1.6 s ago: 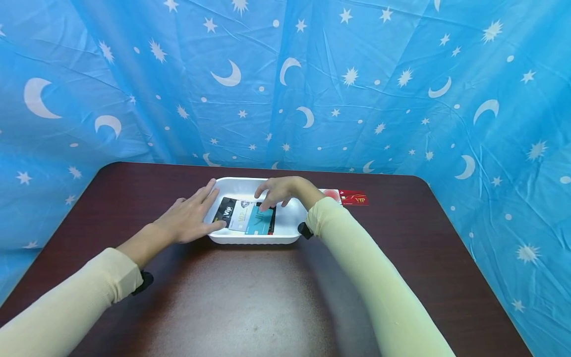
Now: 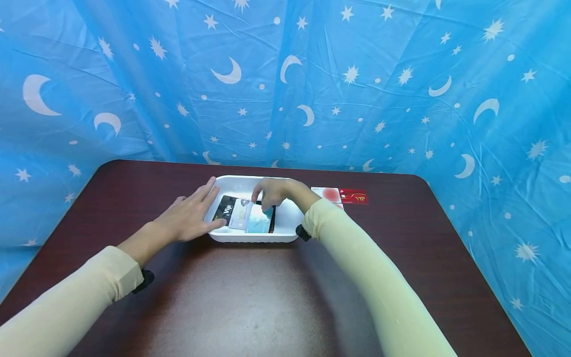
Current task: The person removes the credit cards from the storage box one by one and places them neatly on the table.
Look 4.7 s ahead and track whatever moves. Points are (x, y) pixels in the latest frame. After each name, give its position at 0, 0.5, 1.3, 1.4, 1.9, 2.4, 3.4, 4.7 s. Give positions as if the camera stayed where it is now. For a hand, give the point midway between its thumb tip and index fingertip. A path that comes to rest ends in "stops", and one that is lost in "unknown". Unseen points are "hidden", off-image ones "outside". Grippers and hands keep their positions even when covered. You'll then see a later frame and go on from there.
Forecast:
teal VIP card: (259, 219) (260, 218) (276, 205) (280, 201) (305, 185) (340, 180) (364, 202) (365, 213)
right hand: (251, 207) (253, 207) (282, 197) (288, 193) (315, 181) (345, 177) (368, 194) (368, 206)

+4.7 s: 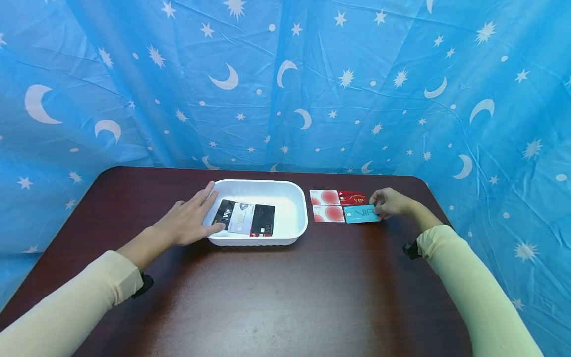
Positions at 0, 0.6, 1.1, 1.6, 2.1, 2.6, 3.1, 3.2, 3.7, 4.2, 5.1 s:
right hand: (366, 208) (363, 209) (363, 205) (337, 185) (293, 177) (268, 187) (257, 200) (256, 202) (253, 206) (252, 209) (250, 213)

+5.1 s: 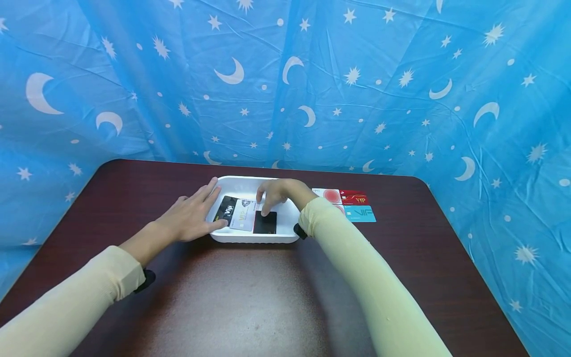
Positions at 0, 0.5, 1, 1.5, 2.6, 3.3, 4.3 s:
black chip card: (265, 222) (266, 221) (267, 219) (267, 218) (296, 195) (328, 192) (339, 220)
right hand: (253, 210) (254, 211) (259, 210) (259, 205) (295, 182) (333, 182) (343, 212)

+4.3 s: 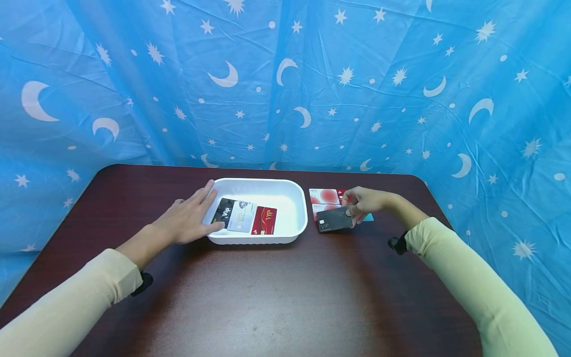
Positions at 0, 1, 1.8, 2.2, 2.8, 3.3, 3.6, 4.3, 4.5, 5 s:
black chip card: (335, 219) (334, 229) (334, 230) (327, 231) (327, 231) (327, 231) (327, 231) (327, 231) hidden hidden
right hand: (339, 212) (338, 223) (337, 223) (335, 220) (305, 186) (278, 180) (270, 188) (261, 196) (258, 199) (252, 206)

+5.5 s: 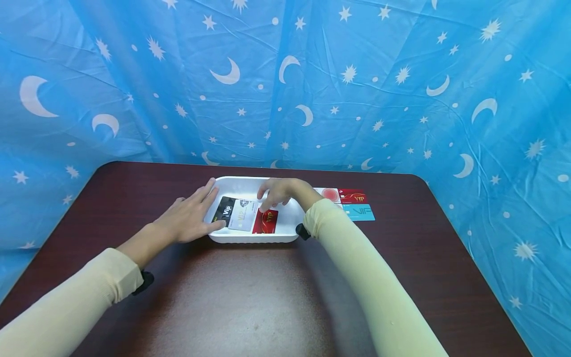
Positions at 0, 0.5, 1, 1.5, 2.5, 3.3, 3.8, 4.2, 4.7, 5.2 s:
red VIP card: (265, 221) (265, 222) (264, 222) (264, 222) (264, 222) (266, 225) (267, 226) (267, 224) (265, 219) (277, 219)
right hand: (252, 206) (250, 211) (249, 213) (248, 214) (249, 214) (250, 222) (254, 222) (253, 219) (256, 214) (266, 208)

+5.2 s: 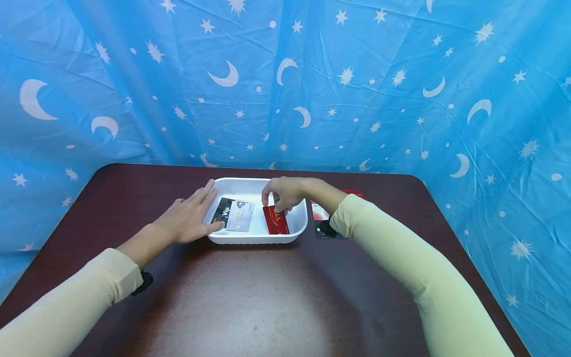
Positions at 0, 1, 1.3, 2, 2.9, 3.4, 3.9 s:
red VIP card: (276, 220) (327, 194) (344, 200) (365, 217) (367, 230) (364, 231) (362, 230)
right hand: (264, 209) (327, 187) (348, 194) (370, 212) (371, 226) (367, 227) (365, 227)

